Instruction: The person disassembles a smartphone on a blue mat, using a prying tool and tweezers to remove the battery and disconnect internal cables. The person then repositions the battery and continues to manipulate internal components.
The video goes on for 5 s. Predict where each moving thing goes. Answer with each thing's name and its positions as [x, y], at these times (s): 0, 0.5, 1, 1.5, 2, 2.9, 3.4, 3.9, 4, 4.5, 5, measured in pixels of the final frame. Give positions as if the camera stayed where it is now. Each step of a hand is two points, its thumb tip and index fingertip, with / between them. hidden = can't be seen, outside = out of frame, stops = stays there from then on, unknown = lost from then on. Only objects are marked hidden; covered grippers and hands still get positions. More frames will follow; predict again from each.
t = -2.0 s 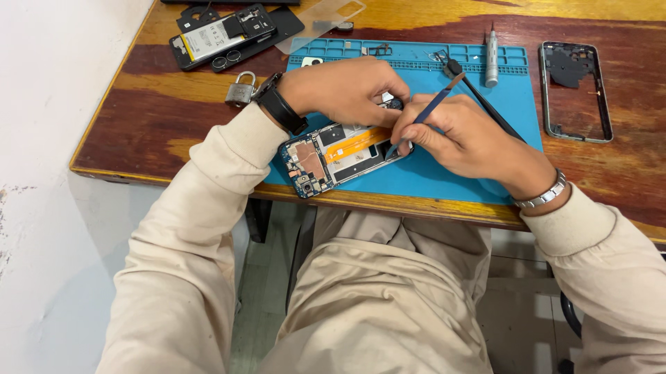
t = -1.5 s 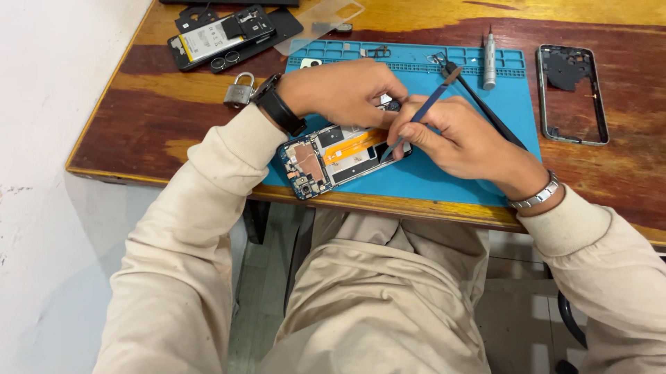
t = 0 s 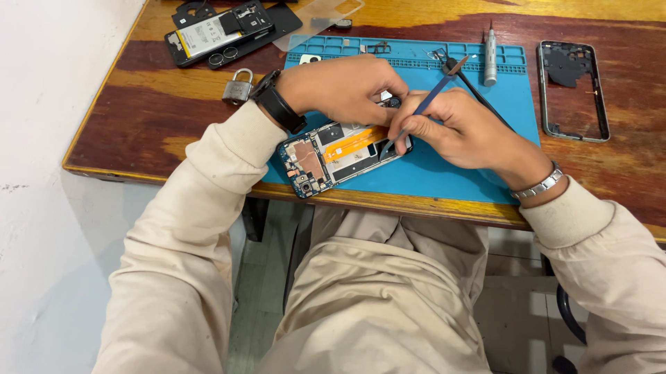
blue-handled metal pry tool: [423, 107] [425, 107] [426, 108] [426, 112] [434, 111] [429, 117] [453, 96] [445, 105] [442, 104] [435, 103] [430, 110]
right hand: [402, 123]/[395, 138] [403, 127]/[401, 137] [404, 128]/[396, 140] [403, 135]/[399, 143] [410, 131]/[406, 137] [408, 135]/[404, 143] [427, 110]/[418, 130] [422, 118]/[415, 133] [422, 115]/[413, 134] [414, 119]/[411, 131] [406, 127]/[404, 130]

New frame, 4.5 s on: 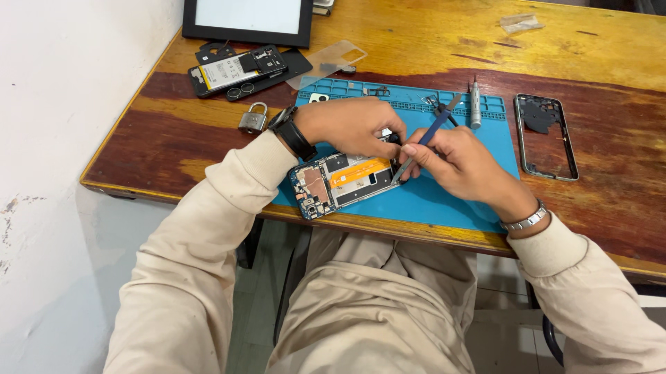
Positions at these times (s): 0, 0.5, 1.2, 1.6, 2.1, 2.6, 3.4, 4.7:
blue-handled metal pry tool: [427, 137] [423, 143] [420, 144] [419, 145] [417, 143] [416, 142] [409, 150] [477, 128]
right hand: [409, 149]/[405, 160] [402, 156]/[400, 158] [400, 157]/[398, 161] [400, 157]/[398, 160] [398, 156]/[396, 158] [400, 155]/[397, 160] [391, 164]/[388, 160] [453, 133]/[431, 134]

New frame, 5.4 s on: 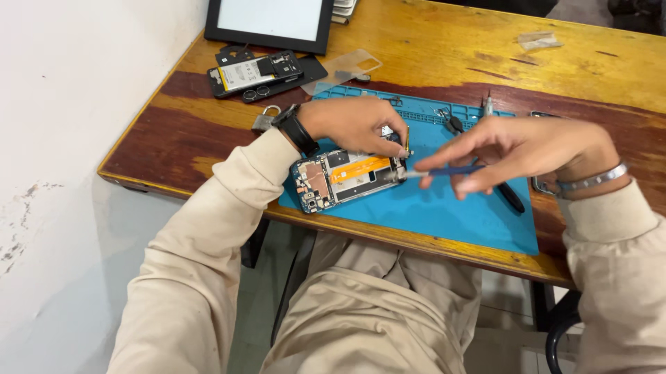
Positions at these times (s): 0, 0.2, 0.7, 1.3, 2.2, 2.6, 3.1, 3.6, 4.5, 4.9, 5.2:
blue-handled metal pry tool: [463, 170] [456, 166] [453, 162] [451, 157] [450, 163] [448, 163] [446, 165] stops
right hand: [463, 189]/[431, 182] [459, 170]/[441, 170] [440, 171]/[442, 171] [433, 174]/[452, 159] [430, 179]/[453, 168] [426, 179]/[448, 170] [422, 180]/[445, 169] [420, 181]/[445, 173] [402, 184]/[426, 173] [401, 183]/[416, 172] [403, 185]/[417, 174]

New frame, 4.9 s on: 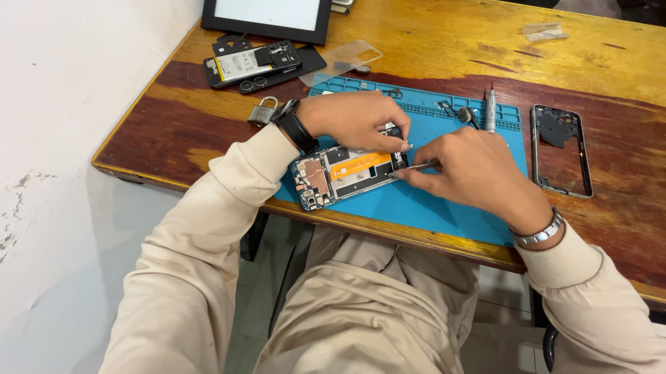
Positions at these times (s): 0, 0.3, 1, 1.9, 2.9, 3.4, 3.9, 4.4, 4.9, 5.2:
right hand: [403, 179]/[419, 167] [405, 181]/[420, 170] [400, 182]/[416, 174] [397, 181]/[410, 175] [401, 183]/[422, 176] [396, 184]/[415, 174] [395, 184]/[415, 177] [385, 186]/[404, 180] [397, 185]/[416, 177] [397, 187]/[419, 177]

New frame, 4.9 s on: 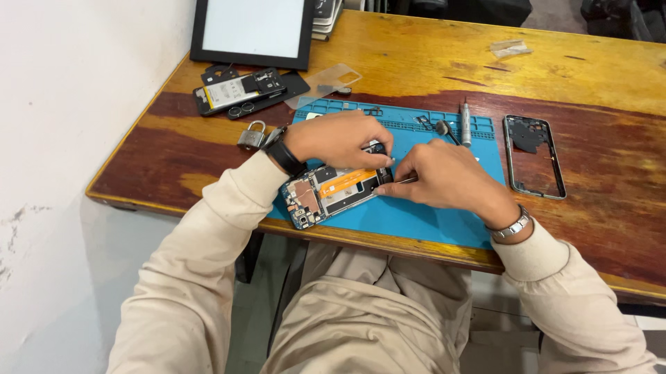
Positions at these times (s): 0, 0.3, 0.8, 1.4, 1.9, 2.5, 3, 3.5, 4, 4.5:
opened smartphone with orange flex cable: [337, 188] [336, 189] [349, 179] [357, 182] [358, 182] [350, 185] [361, 193] stops
blue-handled metal pry tool: [427, 175] [425, 174] [427, 149] [414, 159] [402, 164] [494, 141] [477, 135] [494, 143] [497, 159] [483, 159]
black cleaning brush: [473, 165] [473, 165] [473, 165] [473, 165] [473, 165] [473, 165] [473, 165] [463, 153] [469, 175] [454, 170]
left hand: [386, 166]/[383, 158] [385, 166]/[382, 159] [385, 135]/[371, 136] [376, 128]/[351, 145] [379, 121]/[353, 138] [398, 168]/[385, 150] [410, 180]/[392, 160] [408, 181]/[397, 157] [402, 175]/[400, 134] [399, 172]/[402, 128]
right hand: [382, 195]/[400, 186] [382, 197]/[403, 186] [407, 160]/[407, 156] [390, 167]/[391, 162] [387, 170]/[389, 163] [464, 164]/[485, 156] [459, 157]/[464, 137] [451, 151]/[446, 155] [454, 174]/[476, 186] [439, 178]/[462, 183]

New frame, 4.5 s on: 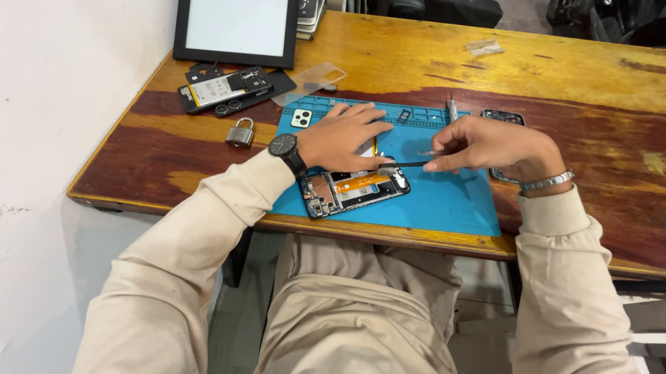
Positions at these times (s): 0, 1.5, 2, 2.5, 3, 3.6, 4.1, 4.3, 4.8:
blue-handled metal pry tool: [468, 152] hidden hidden hidden [472, 131] [445, 139] [424, 138] [428, 133] [436, 117]
black cleaning brush: [441, 163] [402, 167] [413, 176] [399, 168] [448, 135] [434, 160] stops
left hand: [388, 167]/[390, 124] [387, 166]/[389, 127] [387, 166]/[390, 127] [389, 167]/[395, 127] [358, 98]/[357, 86] [363, 104]/[359, 95] [373, 157]/[372, 125] [382, 181]/[390, 108] [370, 198]/[387, 159]
right hand: [428, 171]/[449, 176] [379, 181]/[423, 176] [388, 183]/[439, 172] [383, 178]/[429, 174] [436, 136]/[451, 136] [424, 144]/[418, 133] [417, 129]/[415, 143] [425, 121]/[421, 133] [431, 97]/[429, 118]

